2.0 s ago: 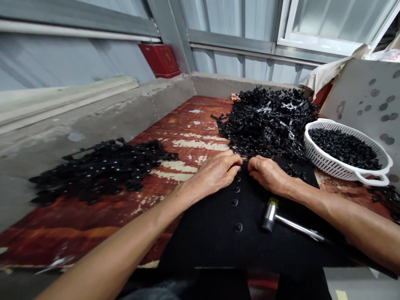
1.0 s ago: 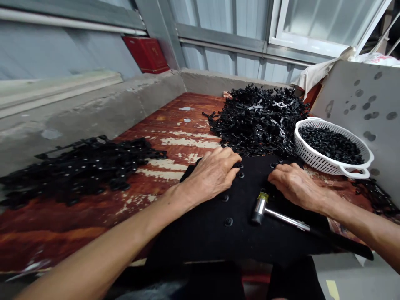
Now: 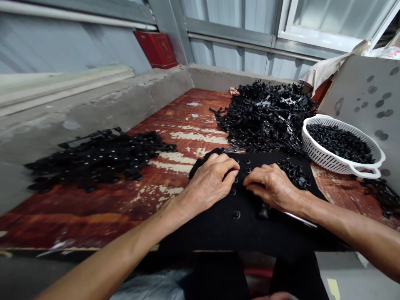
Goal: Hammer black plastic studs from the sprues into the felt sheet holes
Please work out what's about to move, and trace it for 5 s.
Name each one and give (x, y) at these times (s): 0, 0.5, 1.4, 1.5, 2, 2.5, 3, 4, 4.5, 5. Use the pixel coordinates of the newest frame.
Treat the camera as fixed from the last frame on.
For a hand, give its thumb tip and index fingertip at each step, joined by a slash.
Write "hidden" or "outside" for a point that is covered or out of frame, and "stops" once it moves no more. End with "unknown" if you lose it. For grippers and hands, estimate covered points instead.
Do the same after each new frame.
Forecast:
round black plastic stud: (236, 215) (236, 215) (238, 213) (238, 211) (236, 210) (233, 209) stops
left hand: (235, 170)/(238, 173) (243, 186)/(248, 188) (236, 211)/(239, 210) (235, 211)/(238, 213) (244, 200)/(249, 198) (243, 197)/(247, 194) (225, 201)/(229, 200) (274, 171)/(275, 173) (223, 161)/(225, 164) (227, 160)/(227, 159)
right hand: (252, 187)/(246, 188) (280, 187)/(276, 190) (278, 185)/(270, 185) (280, 188)/(271, 189) (282, 191)/(275, 191) (284, 191)/(284, 197) (247, 214)/(250, 223) (286, 177)/(281, 171) (280, 170)/(275, 172) (261, 168)/(259, 159)

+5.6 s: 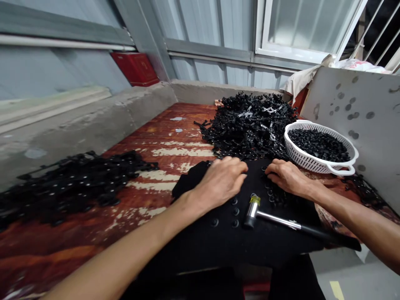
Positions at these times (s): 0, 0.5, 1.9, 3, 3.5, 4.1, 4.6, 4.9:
left hand: (243, 175)/(243, 174) (243, 172)/(242, 179) (224, 181)/(225, 179) (271, 220)/(275, 224) (273, 228)/(276, 237) (273, 222)/(270, 227) (234, 183)/(236, 184) (203, 185)/(206, 188)
right hand: (267, 179)/(266, 174) (269, 179)/(266, 175) (252, 183)/(251, 180) unknown

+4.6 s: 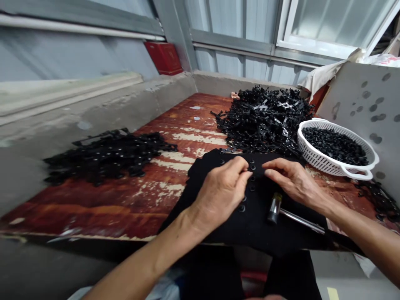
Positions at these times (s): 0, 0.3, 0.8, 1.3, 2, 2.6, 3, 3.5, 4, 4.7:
left hand: (244, 171)/(246, 173) (214, 170)/(217, 174) (211, 174)/(212, 177) (218, 162)/(216, 165) (193, 174)/(196, 177) (211, 185)/(213, 186) (236, 182)/(237, 181) (272, 181)/(272, 183) (266, 181)/(273, 181) (199, 191)/(211, 189)
right hand: (269, 172)/(263, 175) (282, 186)/(275, 184) (284, 184)/(277, 185) (284, 186)/(279, 189) (213, 185)/(207, 189) (288, 177)/(282, 175) (282, 178)/(278, 177) (284, 178)/(282, 182) (279, 175)/(280, 171) (283, 175)/(281, 180)

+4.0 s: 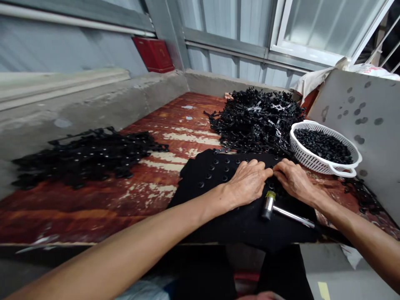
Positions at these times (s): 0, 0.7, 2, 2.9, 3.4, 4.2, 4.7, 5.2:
left hand: (260, 181)/(266, 180) (192, 191)/(204, 190) (199, 183)/(204, 185) (183, 198)/(192, 192) (194, 199)/(201, 196) (194, 218)/(202, 212) (217, 212)/(224, 208) (209, 226)/(216, 222)
right hand: (272, 175)/(273, 170) (276, 175)/(274, 179) (238, 190)/(235, 193) (275, 177)/(271, 174) (275, 178)/(269, 179) (275, 180)/(270, 177) (282, 182)/(276, 184) (240, 219)/(238, 227)

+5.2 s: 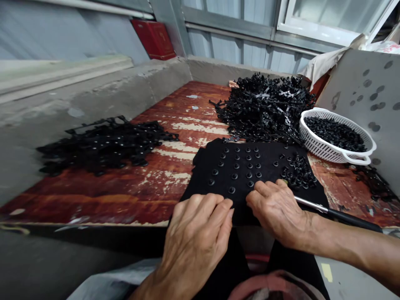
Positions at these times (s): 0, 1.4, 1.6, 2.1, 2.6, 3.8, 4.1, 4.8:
black plastic sprue piece: hidden hidden hidden hidden hidden (224, 121) (229, 117) (269, 176)
left hand: (228, 208)/(234, 205) (244, 207)/(245, 202) (243, 210)/(244, 204) (264, 202)/(265, 199) (262, 197)/(264, 206) (231, 116)/(227, 116) (242, 111)/(238, 114) (295, 160)/(278, 171)
right hand: (255, 204)/(252, 210) (263, 193)/(260, 197) (260, 194)/(258, 197) (262, 182)/(261, 184) (294, 197)/(286, 196) unknown

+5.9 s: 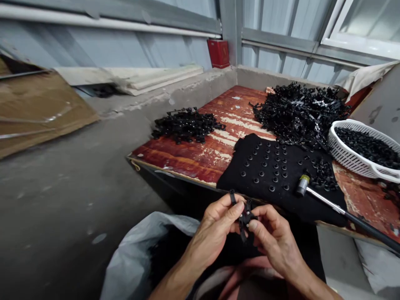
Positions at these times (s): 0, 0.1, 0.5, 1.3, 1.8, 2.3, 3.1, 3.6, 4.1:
small mallet with yellow tip: (339, 209) (339, 209) (339, 209) (339, 209) (339, 209) (339, 209) (339, 209) (333, 206) (308, 191)
black plastic sprue piece: (244, 215) (244, 213) (240, 215) (224, 170) (225, 170) (226, 170) stops
left hand: (248, 204)/(246, 205) (246, 204)/(245, 204) (248, 206)/(246, 209) (234, 171)/(226, 168) (234, 172)/(227, 170) (235, 171)/(228, 169) (236, 172)/(228, 169) (236, 173)/(229, 170) (236, 171)/(227, 166)
right hand: (251, 219)/(249, 221) (251, 214)/(249, 219) (248, 210)/(250, 222) (324, 210)/(323, 200) (323, 210)/(323, 199) (324, 211)/(323, 198) (324, 208)/(322, 197) (324, 208)/(321, 197) (304, 192)/(299, 185)

